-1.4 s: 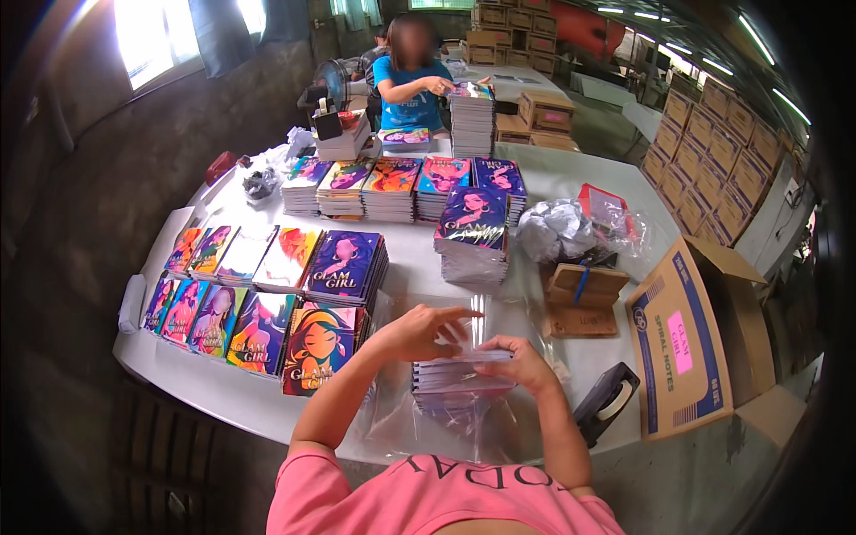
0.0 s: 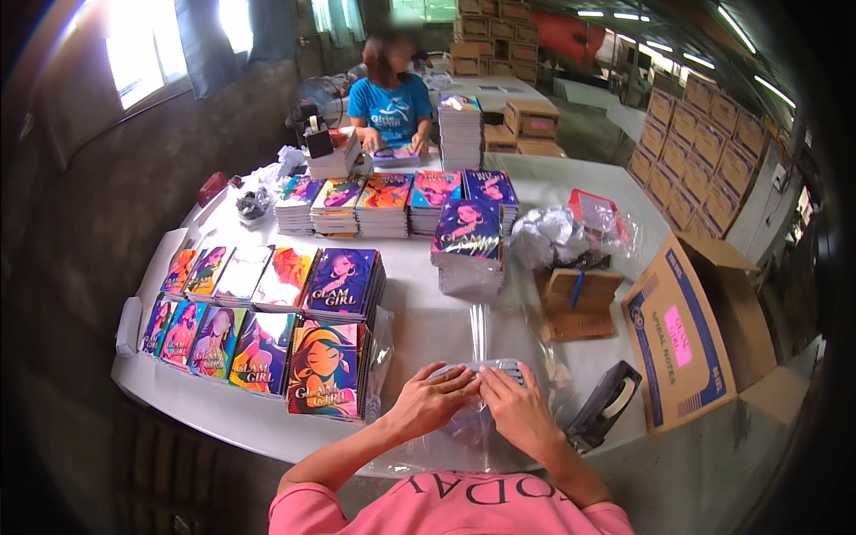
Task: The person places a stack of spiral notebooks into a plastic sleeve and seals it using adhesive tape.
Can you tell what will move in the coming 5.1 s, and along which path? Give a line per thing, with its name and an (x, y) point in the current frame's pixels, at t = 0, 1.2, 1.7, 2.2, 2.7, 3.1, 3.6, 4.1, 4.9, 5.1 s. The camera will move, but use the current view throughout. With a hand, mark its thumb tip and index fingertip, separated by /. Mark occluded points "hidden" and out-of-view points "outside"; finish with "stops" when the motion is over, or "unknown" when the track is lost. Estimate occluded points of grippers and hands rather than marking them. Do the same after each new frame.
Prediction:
plastic-wrapped stack of spiral notebooks: (475, 385) (479, 382) (476, 381) (477, 380) (488, 384) (497, 371) (480, 392) (467, 386) stops
left hand: (467, 402)/(477, 377) (462, 399)/(477, 395) (463, 399)/(473, 400) (468, 402)/(463, 397) (481, 408)/(487, 366) (487, 383)/(469, 302) (460, 423)/(426, 379) (466, 418)/(414, 358) (432, 438)/(408, 385) (432, 439)/(422, 382)
right hand: (494, 398)/(484, 380) (597, 439)/(599, 432) (589, 463)/(596, 458) (485, 398)/(476, 414) (475, 409)/(471, 430) (436, 437)/(417, 427) (499, 412)/(506, 357) (520, 436)/(550, 341) (502, 417)/(520, 367) (492, 419)/(479, 381)

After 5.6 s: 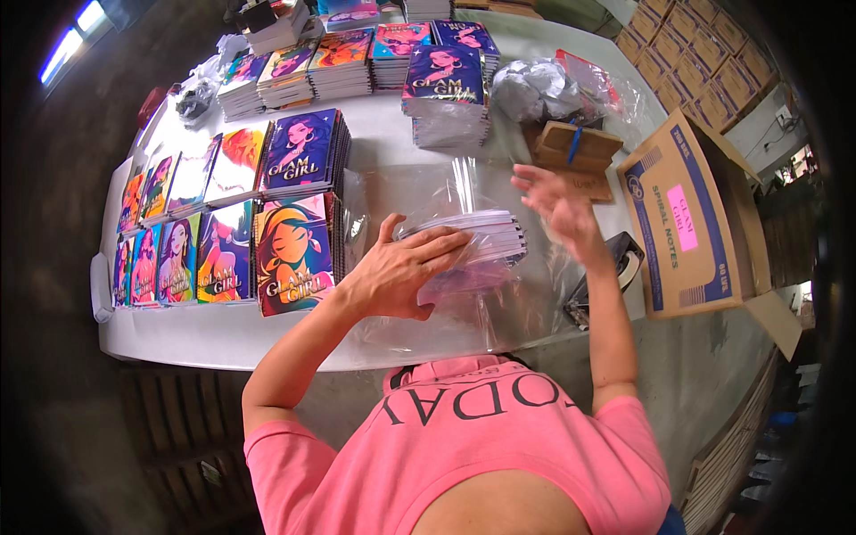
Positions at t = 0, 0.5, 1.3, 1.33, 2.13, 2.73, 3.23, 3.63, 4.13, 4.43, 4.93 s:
plastic-wrapped stack of spiral notebooks: (468, 251) (471, 258) (482, 250) (482, 250) (474, 252) (460, 244) (458, 255) (453, 262) (458, 246) (469, 252) (471, 251)
left hand: (423, 310)/(470, 250) (407, 314)/(475, 259) (412, 319)/(481, 289) (412, 320)/(481, 290) (408, 314)/(478, 271) (459, 247)/(436, 213) (449, 227)/(426, 177) (435, 242)/(428, 229) (440, 271)/(463, 245) (449, 279)/(471, 273) (449, 276)/(472, 269)
right hand: (519, 250)/(502, 213) (550, 209)/(556, 189) (608, 319)/(607, 315) (608, 319)/(609, 315) (539, 256)/(524, 180) (468, 278)/(491, 196) (462, 237)/(462, 199) (463, 232)/(460, 226) (471, 276)/(460, 255) (612, 290)/(631, 281) (609, 294)/(596, 299)

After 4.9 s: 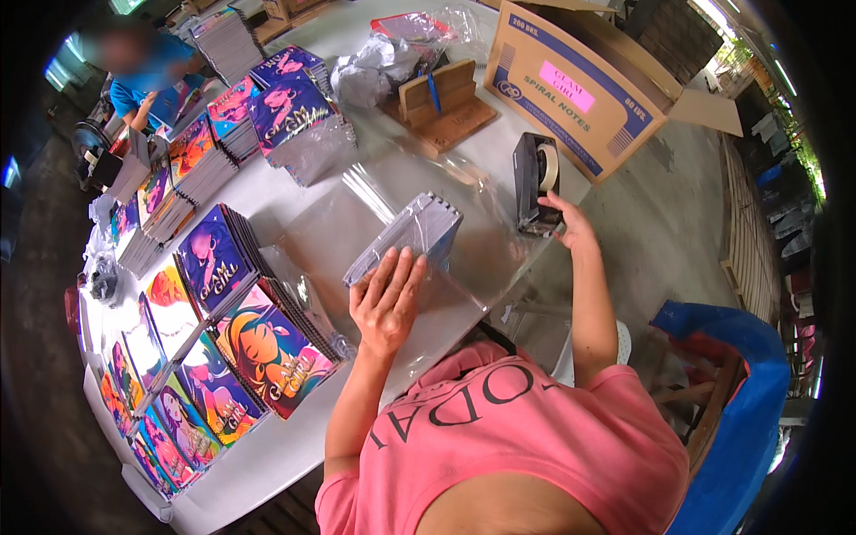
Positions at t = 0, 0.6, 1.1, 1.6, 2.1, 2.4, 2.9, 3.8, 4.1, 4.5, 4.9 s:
plastic-wrapped stack of spiral notebooks: (408, 243) (406, 247) (404, 249) (408, 245) (415, 241) (361, 132) (273, 88) (283, 93) stops
left hand: (405, 277)/(420, 258) (408, 274)/(421, 257) (406, 275)/(417, 257) (407, 278)/(406, 239) (417, 266)/(385, 211) (342, 181)/(329, 107) (320, 134)/(300, 99) (292, 145)/(255, 146) (280, 151)/(259, 150) (289, 170)/(257, 181) (458, 287)/(436, 263)
right hand: (549, 191)/(541, 202) (560, 229)/(556, 219) (527, 230)/(521, 223) (421, 264)/(424, 281) (445, 323)/(449, 316) (540, 246)/(528, 221) (752, 171)/(767, 131) (334, 94)/(334, 80) (332, 105)/(336, 88) (376, 69)/(381, 49) (744, 158)/(760, 128)

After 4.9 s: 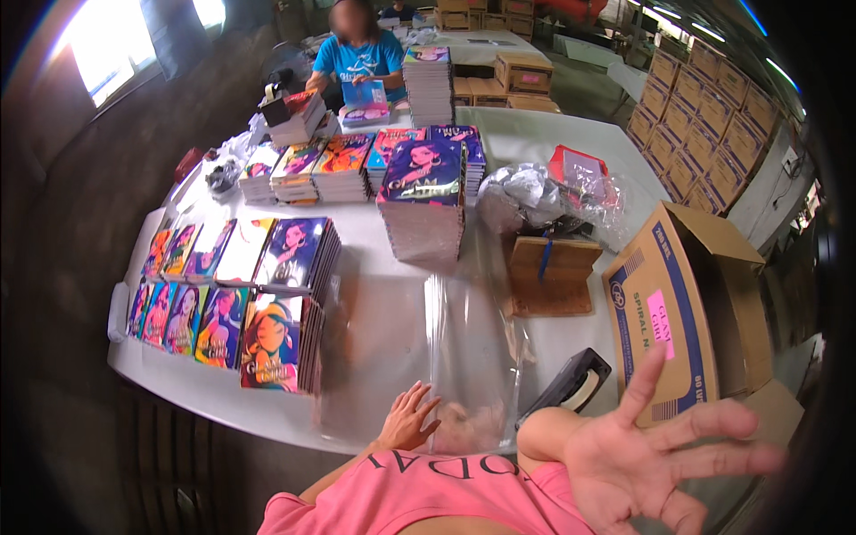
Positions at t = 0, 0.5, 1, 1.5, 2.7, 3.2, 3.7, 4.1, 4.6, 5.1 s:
stack of assorted colorful spiral notebooks: hidden hidden hidden (239, 347) (175, 366) (147, 343) (136, 334) (129, 339) (137, 358) (122, 340)
left hand: (439, 423)/(440, 394) (424, 445)/(416, 418) (283, 488)/(272, 472) (184, 422)/(212, 412) (153, 376)/(166, 364) (135, 350)/(141, 343) (132, 348)/(143, 333) (117, 353)/(125, 337) (120, 369)/(130, 353) (104, 345)/(121, 331)

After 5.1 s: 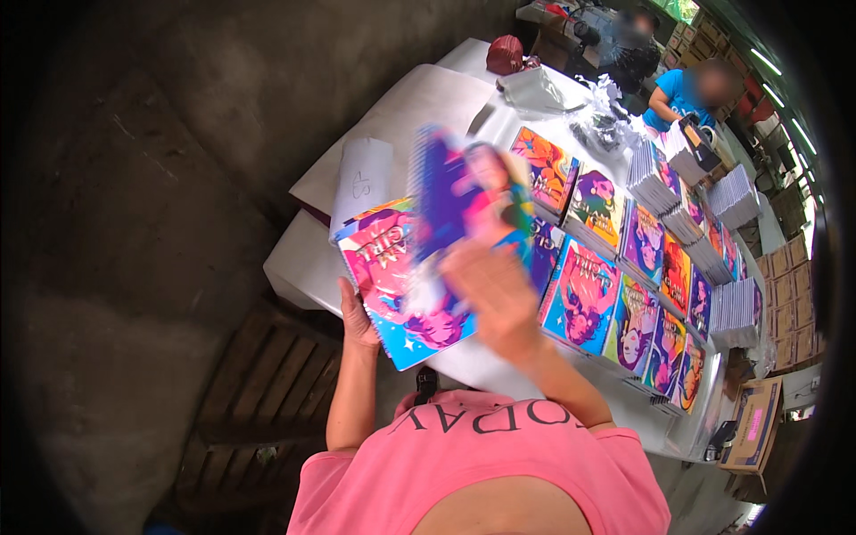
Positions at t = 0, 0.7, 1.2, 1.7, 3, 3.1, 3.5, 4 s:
stack of assorted colorful spiral notebooks: (408, 284) (438, 241) (489, 284) (503, 260) (623, 330) stops
left hand: (338, 277)/(383, 255) (389, 246)/(411, 220) (436, 266)/(456, 249) (445, 222)/(494, 225) (587, 330)/(596, 311) (590, 322)/(600, 307) (604, 306)/(618, 304) (614, 312)/(624, 314)
right hand: (472, 295)/(450, 264) (539, 177)/(541, 171) (562, 192)/(565, 172) (546, 264)/(546, 241) (679, 295)/(681, 287) (711, 298)/(714, 289) (708, 303)/(714, 282) (734, 332)/(734, 327)

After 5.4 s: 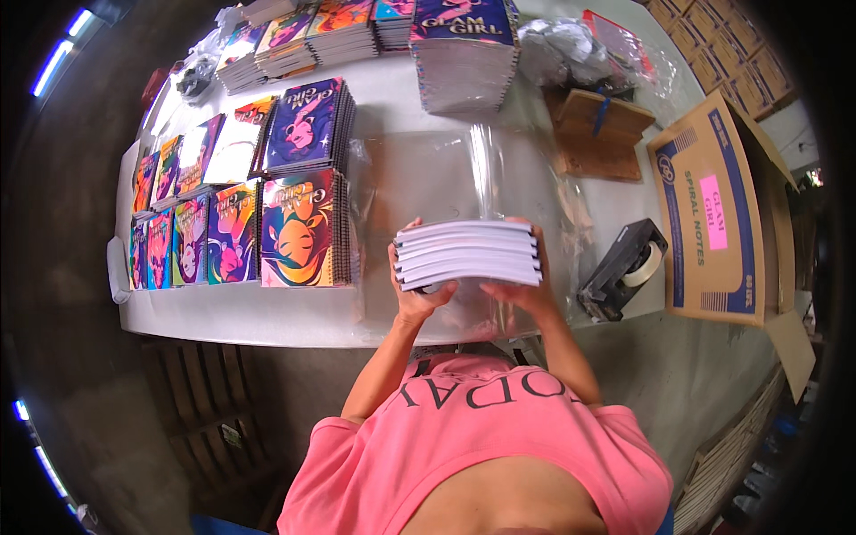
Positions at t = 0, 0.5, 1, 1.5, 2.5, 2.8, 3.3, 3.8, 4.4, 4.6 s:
stack of assorted colorful spiral notebooks: (468, 254) (474, 255) (480, 276) (484, 222) stops
clear plastic wrapping sheet: (461, 201) (461, 201) (461, 201) (427, 231) (423, 237) stops
left hand: (460, 285)/(409, 225) (471, 278)/(421, 226) (450, 265)/(433, 242) (420, 236)/(389, 215) (386, 242)/(376, 236) (363, 237)/(351, 230) (370, 245)/(349, 225) (358, 247)/(353, 246) (375, 239)/(356, 234) (376, 250)/(346, 230)
right hand: (478, 286)/(509, 217) (481, 278)/(510, 224) (501, 269)/(507, 232) (491, 225)/(496, 225) stops

